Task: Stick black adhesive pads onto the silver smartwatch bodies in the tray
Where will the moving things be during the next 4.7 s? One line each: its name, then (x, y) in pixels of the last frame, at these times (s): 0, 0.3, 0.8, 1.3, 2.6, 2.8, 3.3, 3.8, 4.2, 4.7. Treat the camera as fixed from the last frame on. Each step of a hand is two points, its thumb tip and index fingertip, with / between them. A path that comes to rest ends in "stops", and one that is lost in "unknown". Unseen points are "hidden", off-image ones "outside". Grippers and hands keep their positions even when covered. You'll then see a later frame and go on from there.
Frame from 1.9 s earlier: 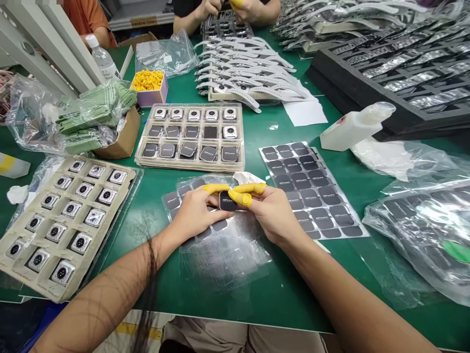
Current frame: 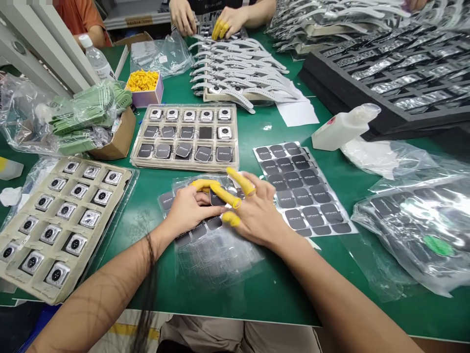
silver smartwatch body: (217, 198) (216, 196) (191, 143) hidden (204, 133) stops
silver smartwatch body: (224, 132) (224, 132) (224, 132) hidden (215, 189) (216, 191) (211, 198) (211, 201) (208, 180) (209, 183)
small white wiping cloth: (242, 179) (242, 179) (242, 179) (242, 179) (242, 179) (236, 180) (211, 199) (211, 202) (241, 180) (241, 180)
left hand: (228, 211)/(220, 188) (227, 211)/(219, 186) (206, 155)/(197, 135) (222, 136)/(223, 132) (227, 204)/(217, 181) (227, 206)/(218, 181) (224, 212)/(225, 188) (226, 211)/(224, 188) (219, 194)/(211, 172) (218, 197)/(215, 178)
right hand: (225, 210)/(218, 186) (221, 209)/(212, 189) (207, 218)/(202, 197) (209, 217)/(204, 202) (233, 200)/(231, 193) (245, 179)/(249, 171) (224, 198)/(222, 195) (224, 192)/(225, 194) (227, 208)/(222, 197) (212, 215)/(209, 204)

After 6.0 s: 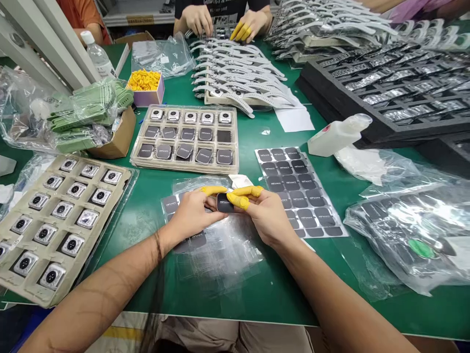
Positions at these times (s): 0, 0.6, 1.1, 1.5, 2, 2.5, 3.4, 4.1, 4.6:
silver smartwatch body: (225, 203) (224, 202) (221, 199) (208, 149) hidden hidden (225, 135) stops
silver smartwatch body: (225, 117) (225, 117) (225, 117) (225, 117) (226, 124) (228, 133) (213, 193) (217, 200) (217, 198)
small white wiping cloth: (241, 181) (241, 181) (241, 181) (241, 181) (241, 181) (241, 182) (240, 183) (226, 200) (227, 198)
black adhesive pad: (225, 203) (224, 202) (221, 199) (207, 149) hidden hidden hidden hidden hidden
left hand: (226, 216)/(226, 203) (226, 214)/(228, 193) (227, 214)/(222, 190) (215, 158)/(208, 136) (222, 121)/(222, 114) (235, 132)/(229, 132) (228, 209)/(218, 184) (223, 216)/(224, 193) (223, 216)/(224, 193)
right hand: (228, 199)/(232, 195) (228, 198)/(230, 196) (227, 210)/(220, 190) (206, 222)/(202, 203) (208, 218)/(202, 203) (244, 196)/(237, 182) (254, 179)/(256, 177) (226, 198)/(217, 197) (222, 200)/(220, 199)

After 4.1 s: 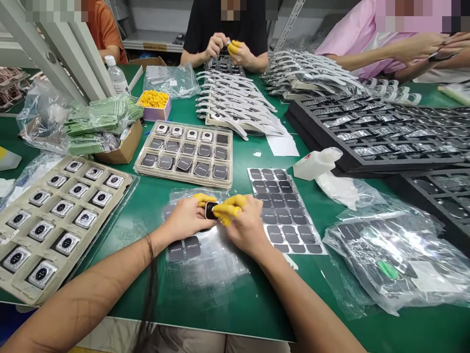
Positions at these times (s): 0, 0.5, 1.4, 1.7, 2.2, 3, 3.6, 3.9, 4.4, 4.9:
silver smartwatch body: (211, 210) (211, 208) (201, 193) (201, 196) (198, 192) (217, 211) stops
small white wiping cloth: (219, 211) (219, 209) (237, 200) stops
black adhesive pad: hidden hidden hidden hidden (193, 237) (218, 211) stops
left hand: (215, 225)/(218, 205) (216, 225)/(218, 204) (213, 206)/(206, 188) (213, 207)/(207, 192) (210, 203)/(206, 193) (219, 224)/(221, 203) stops
right hand: (219, 209)/(211, 207) (215, 210)/(213, 209) (197, 243)/(196, 229) (195, 237)/(195, 228) (201, 229)/(192, 232) (223, 205)/(224, 203) (224, 207)/(225, 205) (222, 206)/(223, 206) stops

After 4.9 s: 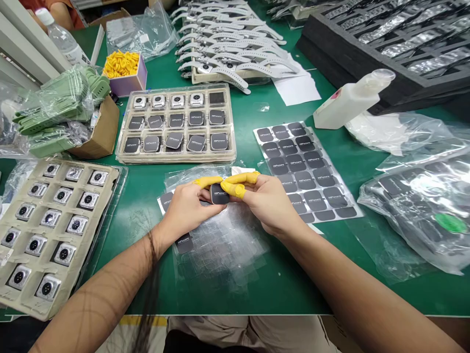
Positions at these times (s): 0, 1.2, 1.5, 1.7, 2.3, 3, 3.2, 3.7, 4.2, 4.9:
silver smartwatch body: (219, 194) (211, 188) (213, 190) (215, 194) (181, 144) (213, 101) stops
silver smartwatch body: (197, 99) (197, 99) (197, 99) (197, 99) (197, 99) (200, 141) (201, 156) (205, 198) (207, 191) (205, 183)
small white wiping cloth: (242, 171) (242, 171) (242, 171) (242, 171) (242, 171) (242, 171) (242, 171) (239, 176) (236, 182) (235, 185)
clear sheet of black pads: (181, 224) (181, 224) (181, 224) (181, 224) (179, 206) (180, 206) (181, 207) (179, 222) stops
black adhesive pad: (220, 194) (211, 188) (214, 189) (216, 193) (182, 143) hidden hidden hidden hidden hidden
left hand: (221, 206)/(224, 184) (224, 203)/(214, 178) (219, 209)/(217, 184) (223, 210)/(217, 186) (206, 156)/(195, 131) (193, 107)/(193, 102) (202, 99)/(199, 104) (217, 222)/(216, 188) (217, 209)/(209, 181) (214, 203)/(209, 178)
right hand: (221, 189)/(225, 183) (229, 186)/(224, 163) (210, 199)/(214, 168) (217, 197)/(216, 160) (208, 200)/(204, 191) (209, 197)/(203, 194) (213, 195)/(207, 190) (222, 203)/(217, 202) (240, 175)/(240, 170) (223, 192)/(221, 188)

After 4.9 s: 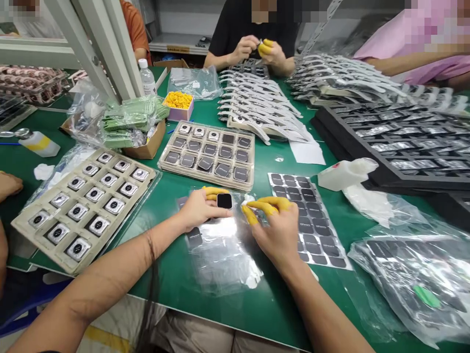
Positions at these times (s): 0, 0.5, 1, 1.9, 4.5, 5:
silver smartwatch body: (224, 201) (215, 192) (219, 196) (229, 213) (215, 121) (226, 140)
small white wiping cloth: (248, 210) (233, 225) (212, 244) hidden (217, 200) (217, 200)
clear sheet of black pads: (193, 227) (196, 227) (195, 204) stops
left hand: (232, 217)/(229, 197) (221, 209)/(223, 193) (227, 212)/(226, 195) (229, 224)/(230, 212) (222, 135)/(219, 127) (212, 141)/(212, 142)
right hand: (239, 212)/(238, 208) (196, 234)/(196, 218) (224, 237)/(224, 242) (235, 210)/(235, 207) unknown

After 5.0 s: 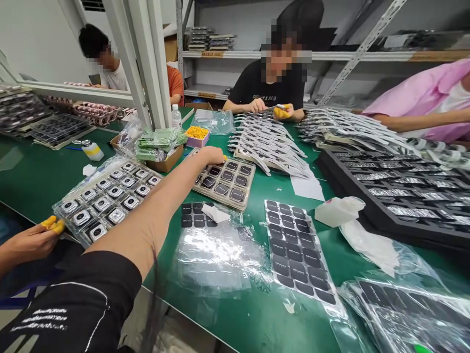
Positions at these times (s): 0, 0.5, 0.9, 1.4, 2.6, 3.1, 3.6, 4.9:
silver smartwatch body: hidden (232, 216) (219, 232) (212, 205) (219, 220) (227, 240) (225, 237) (207, 200)
small white wiping cloth: (215, 213) (215, 213) (215, 213) (225, 214) (238, 211) (248, 213) (254, 214) (254, 214)
left hand: (219, 164)/(220, 165) (233, 206)/(239, 205) (226, 234)/(236, 230) (221, 218)/(218, 200) (222, 232)/(223, 215) (223, 248)/(232, 235) (226, 251)/(232, 230) (217, 209)/(211, 201)

